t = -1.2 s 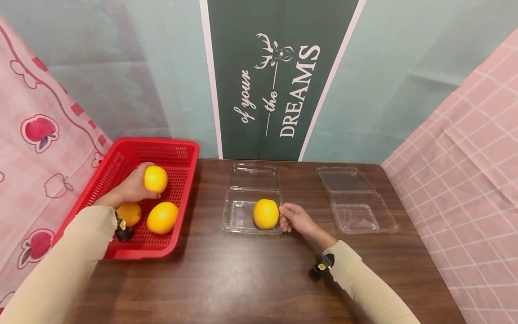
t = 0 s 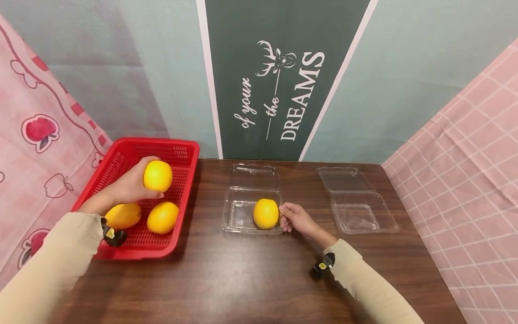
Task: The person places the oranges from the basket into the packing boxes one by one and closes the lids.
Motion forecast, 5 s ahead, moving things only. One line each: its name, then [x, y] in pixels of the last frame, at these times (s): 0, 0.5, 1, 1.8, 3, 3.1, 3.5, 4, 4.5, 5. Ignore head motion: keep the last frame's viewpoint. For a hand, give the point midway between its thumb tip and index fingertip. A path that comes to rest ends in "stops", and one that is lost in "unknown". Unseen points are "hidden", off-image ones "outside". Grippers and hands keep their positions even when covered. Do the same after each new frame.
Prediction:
orange: [158, 176] [170, 185] [180, 192] [204, 203] [235, 201] [236, 201] [240, 204] [243, 207] stops
left hand: [163, 178] [175, 186] [186, 194] [210, 205] [241, 204] [243, 205] [247, 207] [248, 211] stops

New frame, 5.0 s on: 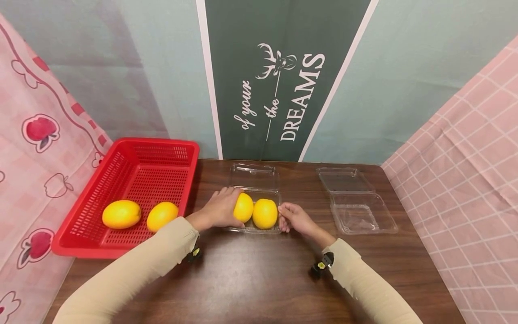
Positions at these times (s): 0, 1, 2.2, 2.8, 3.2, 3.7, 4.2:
left hand: [248, 210] [248, 213] [249, 211] [249, 211] [250, 208] [247, 191] [226, 181]

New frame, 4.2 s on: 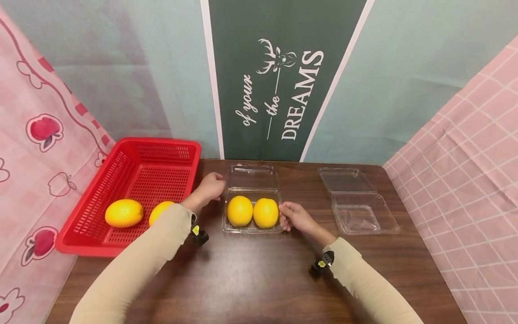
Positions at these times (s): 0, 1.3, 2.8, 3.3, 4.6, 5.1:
left hand: [227, 181] [227, 172] [229, 166] [228, 161] [231, 160] [234, 164]
right hand: [284, 213] [284, 200] [284, 174] [284, 171] stops

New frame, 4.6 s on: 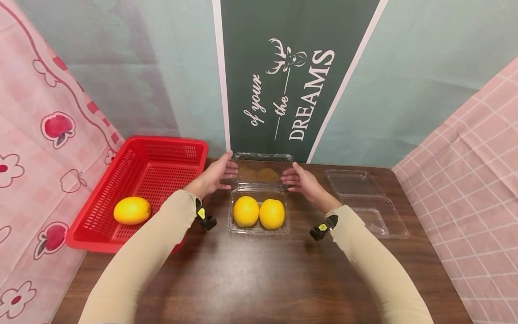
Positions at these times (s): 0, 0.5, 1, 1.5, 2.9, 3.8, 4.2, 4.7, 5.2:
clear plastic clamshell box: [260, 195] [260, 197] [260, 200] [260, 206] [260, 210] stops
left hand: [239, 160] [242, 163] [242, 170] [239, 182] [236, 218] [237, 228] [239, 231] stops
right hand: [294, 169] [295, 171] [295, 176] [295, 185] [295, 215] [294, 233] stops

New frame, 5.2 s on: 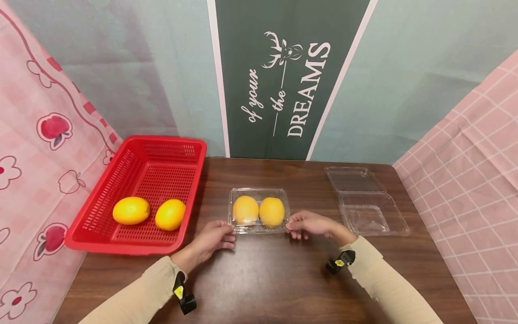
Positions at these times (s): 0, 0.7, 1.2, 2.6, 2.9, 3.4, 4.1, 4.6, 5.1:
orange: [246, 210] [246, 210] [246, 210] [246, 210] [246, 210] [246, 210] [245, 208] [242, 199] [238, 187]
clear plastic clamshell box: [259, 211] [259, 210] [259, 211] [259, 210] [259, 210] [259, 210] [258, 209] [255, 200] [250, 188]
orange: [272, 212] [272, 212] [272, 212] [272, 212] [272, 212] [272, 212] [271, 210] [267, 202] [262, 189]
left hand: [238, 232] [239, 233] [239, 234] [239, 234] [238, 233] [236, 231] [236, 222] [232, 211] [228, 198]
right hand: [295, 233] [295, 234] [294, 234] [294, 235] [294, 235] [293, 233] [290, 220] [286, 211] [281, 198]

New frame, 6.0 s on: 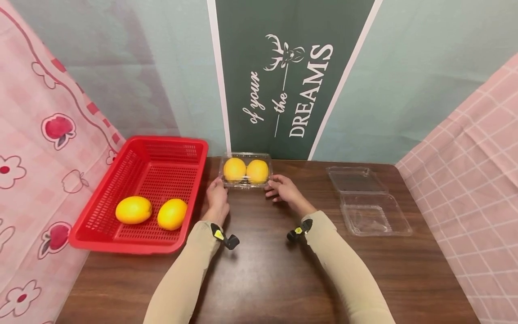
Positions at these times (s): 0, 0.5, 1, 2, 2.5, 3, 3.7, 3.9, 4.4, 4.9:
right hand: [273, 181] [274, 176] [274, 176] [275, 176] [288, 175] [328, 167] [383, 168] [395, 177] [412, 196] [407, 202]

